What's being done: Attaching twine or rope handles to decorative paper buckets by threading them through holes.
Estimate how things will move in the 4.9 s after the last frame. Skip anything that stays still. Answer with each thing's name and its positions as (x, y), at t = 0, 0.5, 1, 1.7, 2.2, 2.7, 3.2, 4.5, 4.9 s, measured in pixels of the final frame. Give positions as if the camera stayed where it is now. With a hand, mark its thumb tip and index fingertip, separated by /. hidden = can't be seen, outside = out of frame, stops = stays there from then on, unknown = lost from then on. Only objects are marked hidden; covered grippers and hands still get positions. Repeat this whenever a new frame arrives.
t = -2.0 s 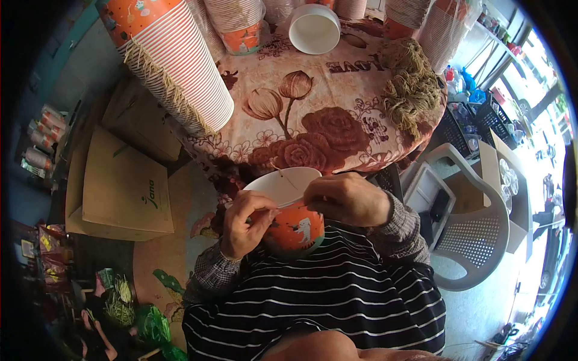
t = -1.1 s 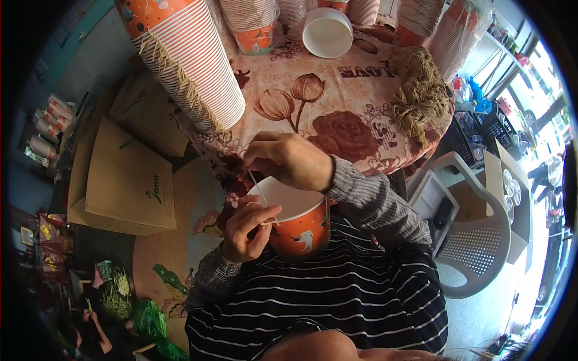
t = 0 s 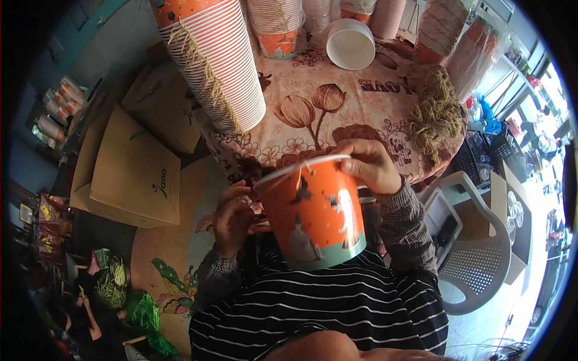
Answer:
orange Halloween paper bucket: (312, 212) (313, 196) (228, 75) outside outside outside outside outside outside
left hand: (254, 207)/(250, 206) (262, 199)/(265, 193) (172, 86)/(168, 69) outside (152, 18)/(158, 18) (152, 22)/(155, 20) unknown
right hand: (342, 172)/(335, 169) (341, 141)/(334, 148) (353, 104)/(344, 96) (357, 137)/(357, 133) (356, 137)/(356, 132) (355, 138)/(354, 133) (357, 139)/(357, 135) (420, 127)/(422, 125) (416, 119)/(417, 119)

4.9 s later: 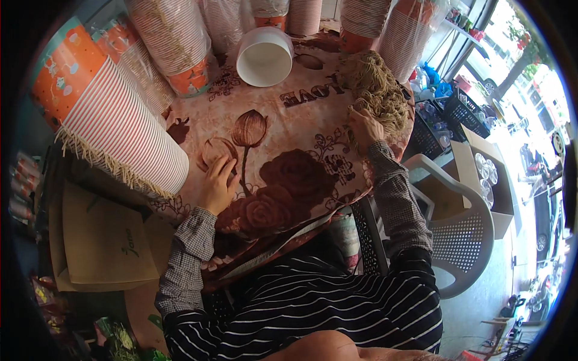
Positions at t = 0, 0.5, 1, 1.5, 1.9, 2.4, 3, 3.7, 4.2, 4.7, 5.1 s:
strand of twine: hidden hidden (278, 73) (281, 108) (263, 122) (267, 125) (287, 108) (284, 105) (282, 105) (278, 108) (278, 110)
left hand: (239, 175)/(234, 158) (238, 178)/(234, 160) (230, 125)/(238, 119) (246, 114)/(250, 121) (262, 120)/(266, 130) (263, 123)/(265, 130) (268, 149)/(269, 143) (167, 248)/(166, 244) (226, 147)/(230, 142) (273, 101)/(268, 117) (272, 108)/(270, 109)
right hand: (353, 121)/(354, 119) (360, 96)/(360, 96) (275, 78)/(274, 77) (318, 94)/(319, 92) (267, 127)/(264, 120) (272, 128)/(270, 126) (287, 106)/(288, 108) (285, 107)/(286, 109) (284, 106)/(285, 107) (281, 111)/(280, 112) (283, 112)/(284, 111)

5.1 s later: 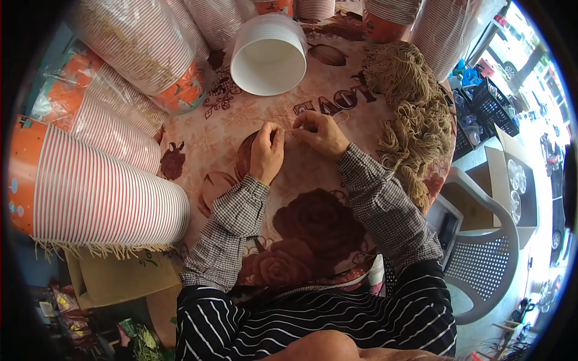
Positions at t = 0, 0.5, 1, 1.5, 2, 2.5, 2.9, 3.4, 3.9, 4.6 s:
orange Halloween paper bucket: (268, 65) (268, 65) (260, 68) (243, 89) (255, 121) (270, 116) (236, 103) (245, 123) (231, 116) (228, 108)
strand of twine: (291, 129) (318, 108) (318, 107) (306, 110) (311, 106) (323, 100) (322, 104) (321, 102) (319, 102) (312, 105)
left hand: (283, 128)/(280, 128) (241, 85)/(228, 80) (241, 88)/(238, 90) (227, 118)/(223, 108) (204, 129)/(205, 124) (228, 160)/(230, 133) (235, 149)/(234, 141) (220, 158)/(224, 126) (230, 147)/(225, 131) (242, 143)/(235, 139)
right hand: (297, 132)/(298, 129) (315, 111)/(320, 109) (314, 113)/(318, 112) (307, 116)/(309, 114) (311, 104)/(309, 107) (317, 105)/(316, 108) (327, 97)/(326, 100) (326, 98)/(325, 102) (323, 98)/(323, 103) (316, 103)/(314, 107)

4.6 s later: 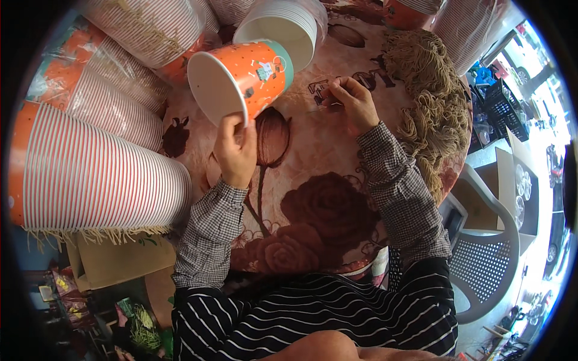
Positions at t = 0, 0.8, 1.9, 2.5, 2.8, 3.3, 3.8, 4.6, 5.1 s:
orange Halloween paper bucket: (239, 81) (255, 86) (258, 87) (260, 86) (259, 87) (251, 81) stops
strand of twine: (329, 85) (285, 123) (288, 126) (289, 122) (285, 125) (277, 124) (287, 131) (284, 127) (284, 125)
left hand: (252, 120)/(245, 115) (279, 132)/(275, 115) (288, 136)/(280, 119) (281, 135)/(273, 117) (273, 131)/(273, 122) (270, 130)/(269, 124) (284, 136)/(285, 129) (276, 131)/(275, 122) (277, 132)/(279, 124)
right hand: (334, 83)/(331, 87) (295, 117)/(290, 123) (295, 119)/(290, 127) (297, 116)/(293, 123) (292, 120)/(289, 126) (287, 133)/(281, 121) (287, 135)/(279, 119) (288, 130)/(285, 123) (291, 129)/(288, 125)

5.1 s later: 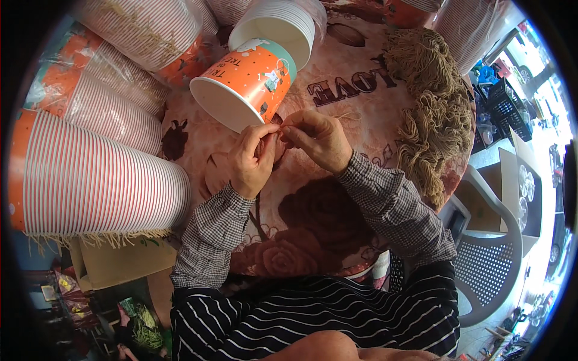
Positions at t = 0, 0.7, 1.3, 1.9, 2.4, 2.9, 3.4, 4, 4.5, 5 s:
strand of twine: (281, 127) (290, 126) (279, 118) (278, 127) (279, 114) (275, 130) (275, 131) (274, 136) stops
left hand: (274, 135)/(275, 126) (283, 138)/(288, 127) (266, 126)/(264, 122) (270, 129)/(268, 125) (258, 127)/(254, 118) (272, 134)/(278, 131) (271, 135)/(275, 136) (270, 135)/(268, 129) (273, 137)/(273, 134) (262, 132)/(271, 135)
right hand: (288, 131)/(286, 127) (296, 116)/(295, 135) (291, 133)/(289, 122) (285, 138)/(285, 129) (303, 115)/(304, 111) (284, 144)/(283, 138) (283, 136)/(281, 130) (283, 140)/(287, 135) (285, 137)/(285, 131) (285, 130)/(282, 127)

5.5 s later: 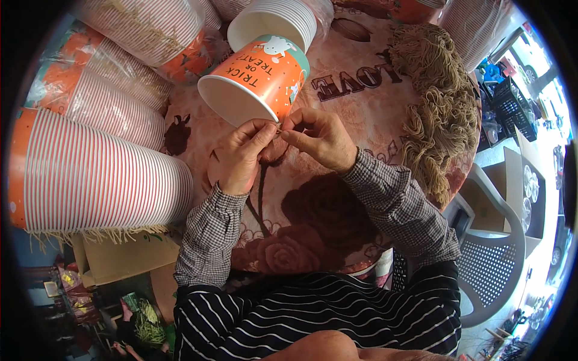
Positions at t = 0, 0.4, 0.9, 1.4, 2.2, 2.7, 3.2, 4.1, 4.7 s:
left hand: (269, 126)/(277, 125) (268, 129)/(272, 126) (259, 123)/(260, 121) (252, 121)/(254, 119) (255, 127)/(254, 124) (310, 165)/(320, 132) (301, 164)/(319, 125) (302, 165)/(319, 125) unknown
right hand: (285, 135)/(287, 133) (288, 132)/(289, 129) (289, 132)/(290, 129) (289, 138)/(290, 135) (293, 133)/(293, 133) (295, 154)/(290, 136) (296, 147)/(288, 136) stops

